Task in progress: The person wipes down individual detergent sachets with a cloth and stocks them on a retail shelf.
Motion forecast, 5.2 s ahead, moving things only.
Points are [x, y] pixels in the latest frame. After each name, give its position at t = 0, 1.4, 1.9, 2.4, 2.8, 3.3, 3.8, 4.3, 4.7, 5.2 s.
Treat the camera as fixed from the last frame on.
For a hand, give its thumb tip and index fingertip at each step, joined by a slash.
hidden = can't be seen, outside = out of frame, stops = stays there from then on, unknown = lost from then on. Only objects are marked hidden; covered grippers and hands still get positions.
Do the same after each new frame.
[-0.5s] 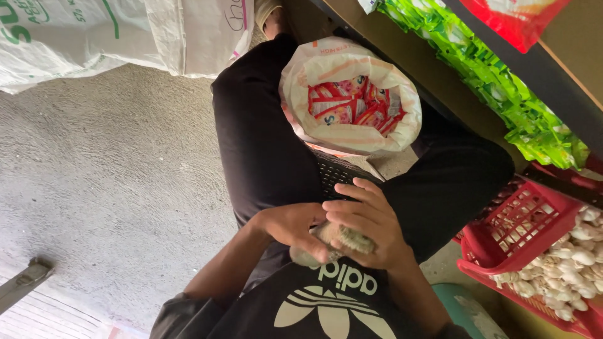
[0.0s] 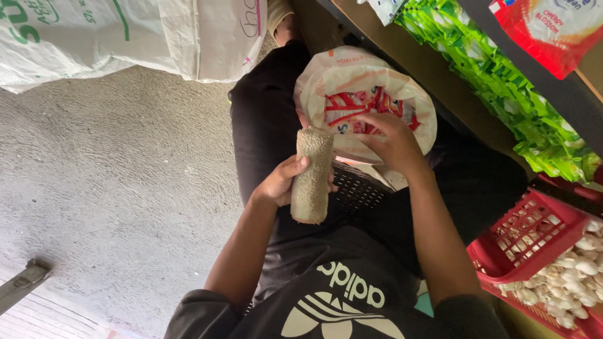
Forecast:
rolled beige cloth: [312, 176] [316, 121] [315, 121] [316, 118] [360, 143] [353, 131] [324, 127] [324, 126] [303, 120] [309, 118]
strip of red detergent sachets: hidden hidden hidden hidden hidden hidden hidden hidden [346, 114] [357, 108]
left hand: [305, 157]/[331, 158] [325, 110]/[323, 109] [323, 109]/[322, 106] [322, 107]/[322, 103] [355, 158]/[349, 123] [353, 148]/[342, 126] [332, 119]/[331, 114] [333, 117]/[332, 113] [310, 113]/[307, 102] [312, 109]/[311, 98]
right hand: [361, 135]/[362, 114] [352, 130]/[360, 116] [353, 131]/[357, 116] [394, 108]/[392, 94] [388, 128]/[389, 126] [394, 137]/[395, 136] [390, 120]/[385, 115] [390, 134]/[389, 133] [363, 94]/[344, 90] [386, 115]/[379, 91]

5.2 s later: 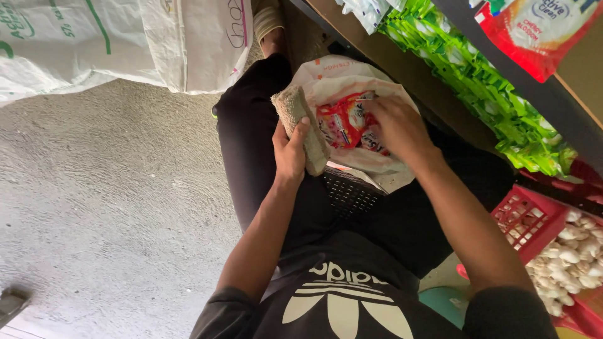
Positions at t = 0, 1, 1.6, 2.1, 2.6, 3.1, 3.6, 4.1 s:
rolled beige cloth: [301, 130] [409, 169] hidden [596, 251] [391, 180] [394, 179] [384, 231] [379, 319]
strip of red detergent sachets: [347, 121] [482, 165] outside [517, 239] [438, 171] [438, 171] [371, 169] [387, 197]
left hand: [304, 121]/[303, 111] [408, 202]/[425, 162] unknown
right hand: [375, 127]/[368, 105] [545, 158]/[556, 163] unknown

